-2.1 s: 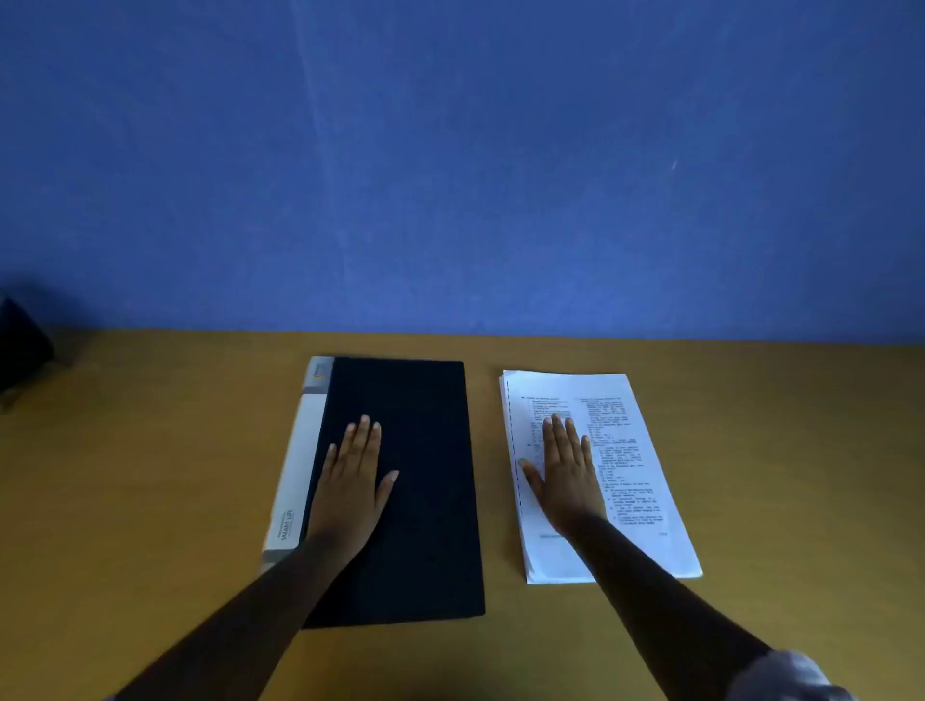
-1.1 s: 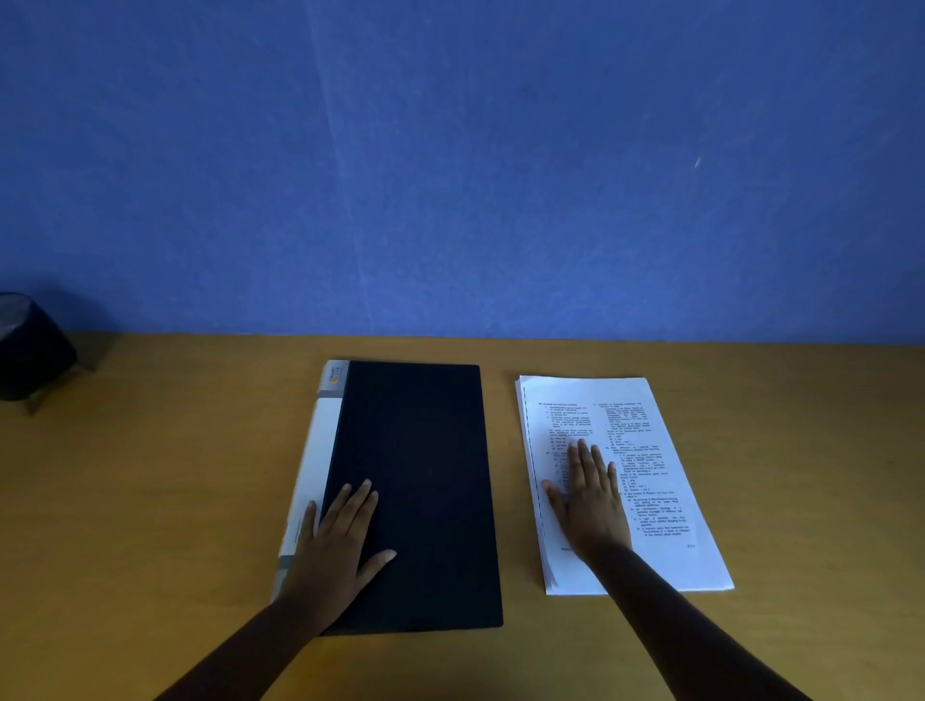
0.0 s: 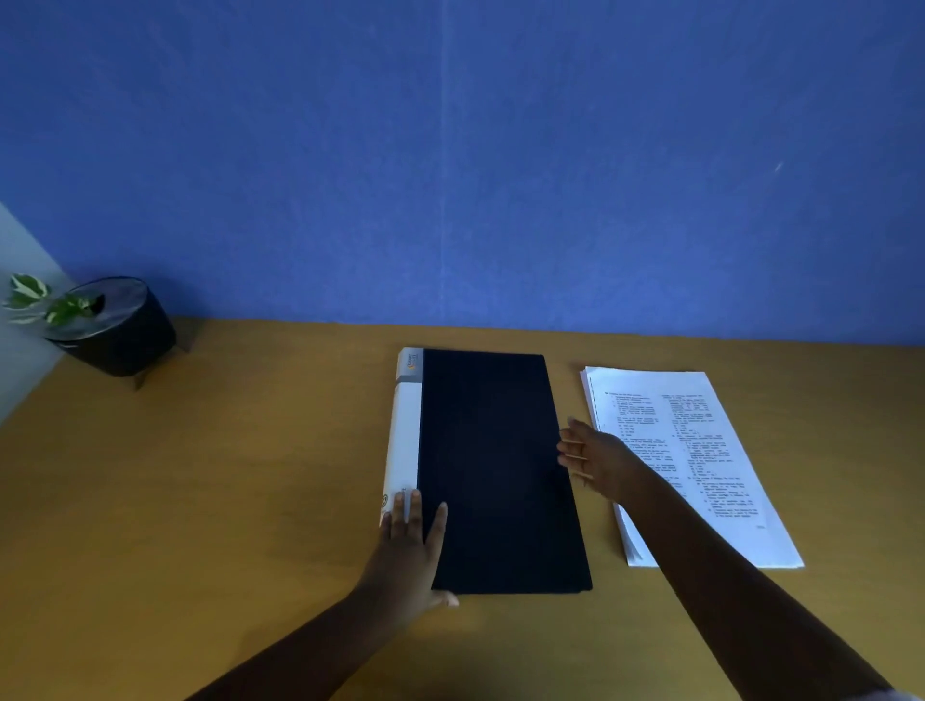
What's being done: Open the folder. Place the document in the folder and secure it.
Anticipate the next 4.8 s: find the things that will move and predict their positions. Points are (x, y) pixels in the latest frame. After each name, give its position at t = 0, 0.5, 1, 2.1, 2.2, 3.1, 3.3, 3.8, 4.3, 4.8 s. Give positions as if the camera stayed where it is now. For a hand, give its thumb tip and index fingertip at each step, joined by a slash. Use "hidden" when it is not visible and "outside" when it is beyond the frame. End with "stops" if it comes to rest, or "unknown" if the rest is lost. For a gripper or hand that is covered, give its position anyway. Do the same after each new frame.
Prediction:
black folder with white spine: (486, 467) (486, 446) (446, 454) (409, 456) (409, 455) (420, 453) stops
left hand: (456, 595)/(441, 497) (448, 566)/(451, 499) (361, 536)/(380, 538) (367, 541)/(381, 586) (385, 517)/(396, 545) (438, 496)/(429, 466) (438, 484)/(425, 473) (437, 471)/(428, 466) (428, 436)/(429, 391) (429, 404)/(435, 368)
right hand: (563, 422)/(555, 441) (580, 448)/(574, 461) (513, 471)/(517, 453) (517, 526)/(532, 475) (516, 526)/(534, 474) (458, 472)/(456, 440) (460, 478)/(453, 456) (459, 474)/(463, 437) stops

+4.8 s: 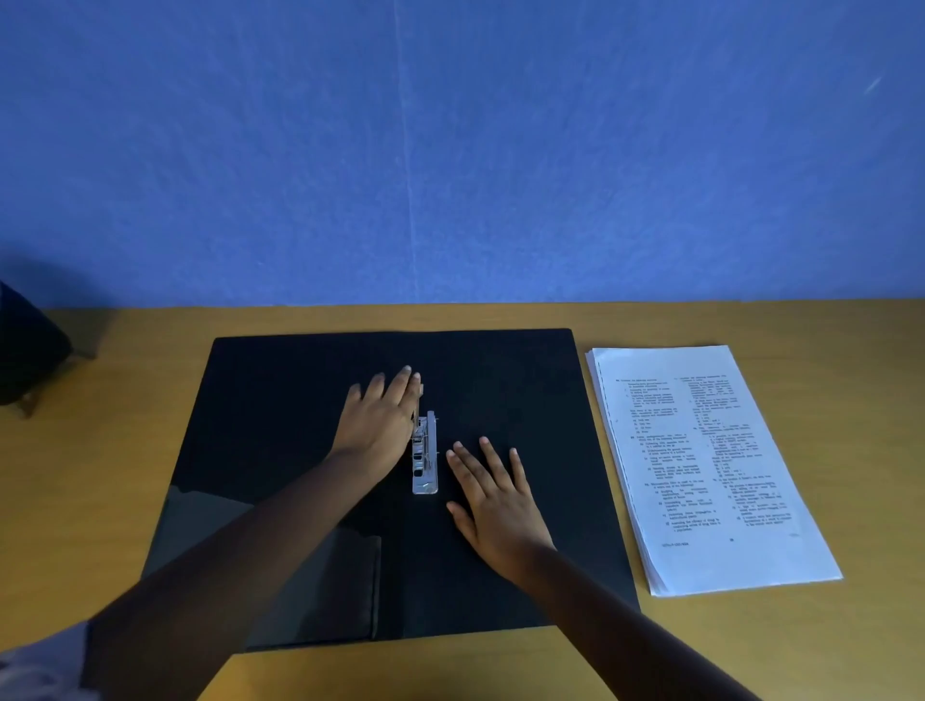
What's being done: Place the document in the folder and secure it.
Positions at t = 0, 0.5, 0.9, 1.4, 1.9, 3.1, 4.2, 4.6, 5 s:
stack of printed white paper: (701, 463) (701, 463) (701, 463) (704, 462) (706, 456) (632, 371) (621, 373) (587, 386) (552, 433)
left hand: (409, 411)/(413, 364) (530, 450)/(521, 400) (642, 498)/(632, 498) (639, 483)/(640, 488) (637, 473)/(640, 480) (560, 418)/(560, 393) (542, 433)/(538, 427) (530, 420)/(528, 409) (505, 450)/(507, 445)
right hand: (452, 499)/(452, 451) (561, 455)/(576, 406) (728, 476)/(775, 452) (763, 448)/(802, 454) (748, 429)/(766, 457) (694, 421)/(689, 388) (619, 443)/(625, 424) (631, 423)/(633, 409) (632, 453)/(607, 431)

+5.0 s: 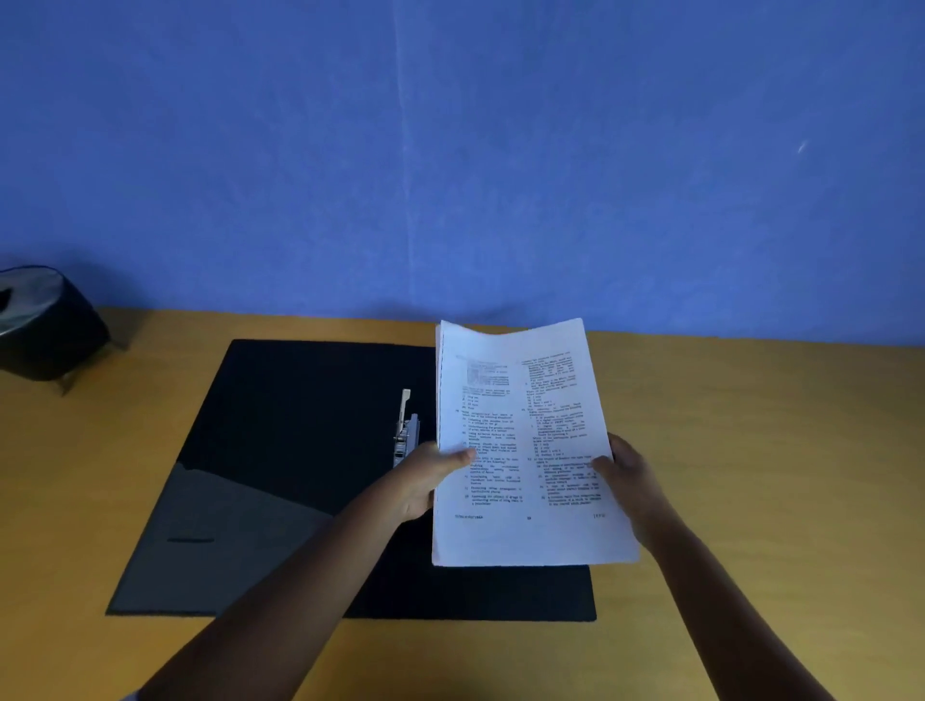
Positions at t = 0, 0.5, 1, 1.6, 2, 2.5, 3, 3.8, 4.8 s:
stack of printed white paper: (523, 441) (498, 454) (497, 448) (495, 449) (496, 449) (485, 452) stops
left hand: (477, 452)/(482, 450) (383, 444)/(384, 468) (370, 456)/(377, 464) (365, 461)/(377, 467) (364, 462)/(376, 468) (364, 463)/(377, 469) (437, 525)/(422, 472) (436, 602)/(431, 514) (413, 607)/(392, 506)
right hand: (597, 465)/(575, 443) (573, 483)/(554, 463) (570, 475)/(553, 460) (566, 478)/(550, 458) (566, 475)/(550, 457) (553, 474)/(544, 455) (553, 447)/(560, 449) (527, 367)/(506, 341) (585, 450)/(578, 421)

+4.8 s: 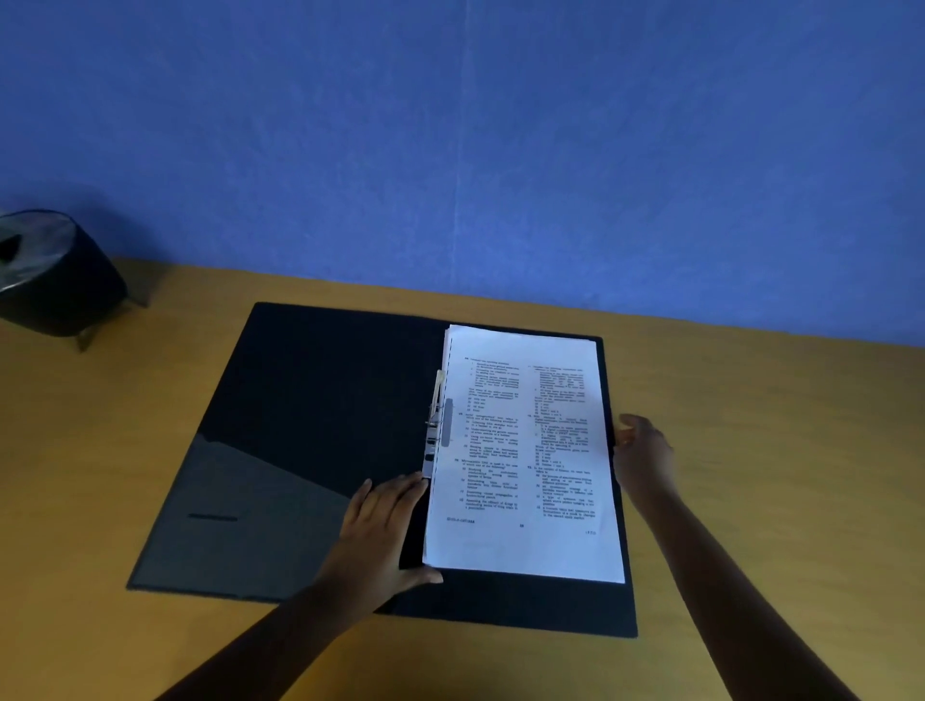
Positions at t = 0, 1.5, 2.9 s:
left hand: (440, 604)/(421, 494) (425, 366)/(436, 359) (431, 451)/(406, 493)
right hand: (631, 449)/(624, 416) (525, 466)/(509, 416) (522, 464)/(510, 415)

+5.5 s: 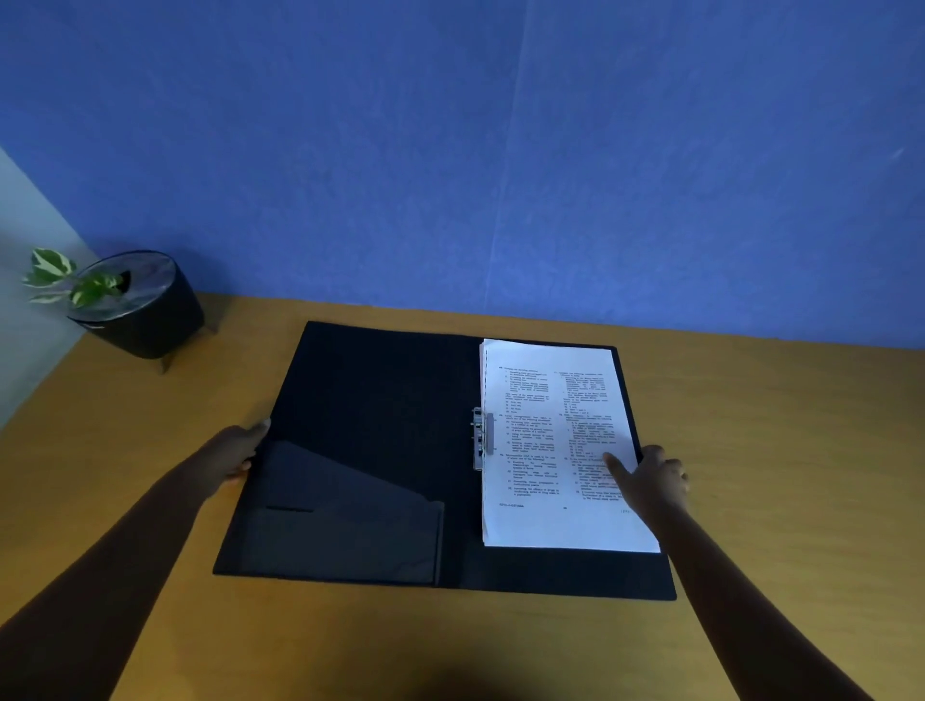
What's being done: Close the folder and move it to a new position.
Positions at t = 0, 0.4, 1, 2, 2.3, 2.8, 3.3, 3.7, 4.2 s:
black folder with white spine: hidden (451, 455) (477, 458) (577, 469) (540, 459) (411, 428) (315, 417) (307, 413) (302, 414)
right hand: (607, 458)/(652, 457) (622, 463)/(644, 466) (635, 471)/(632, 479) (651, 479)/(673, 458) (610, 469)/(626, 450) (490, 464)/(496, 426) (386, 442)/(396, 411) (366, 442)/(382, 412) (381, 442)/(410, 393)

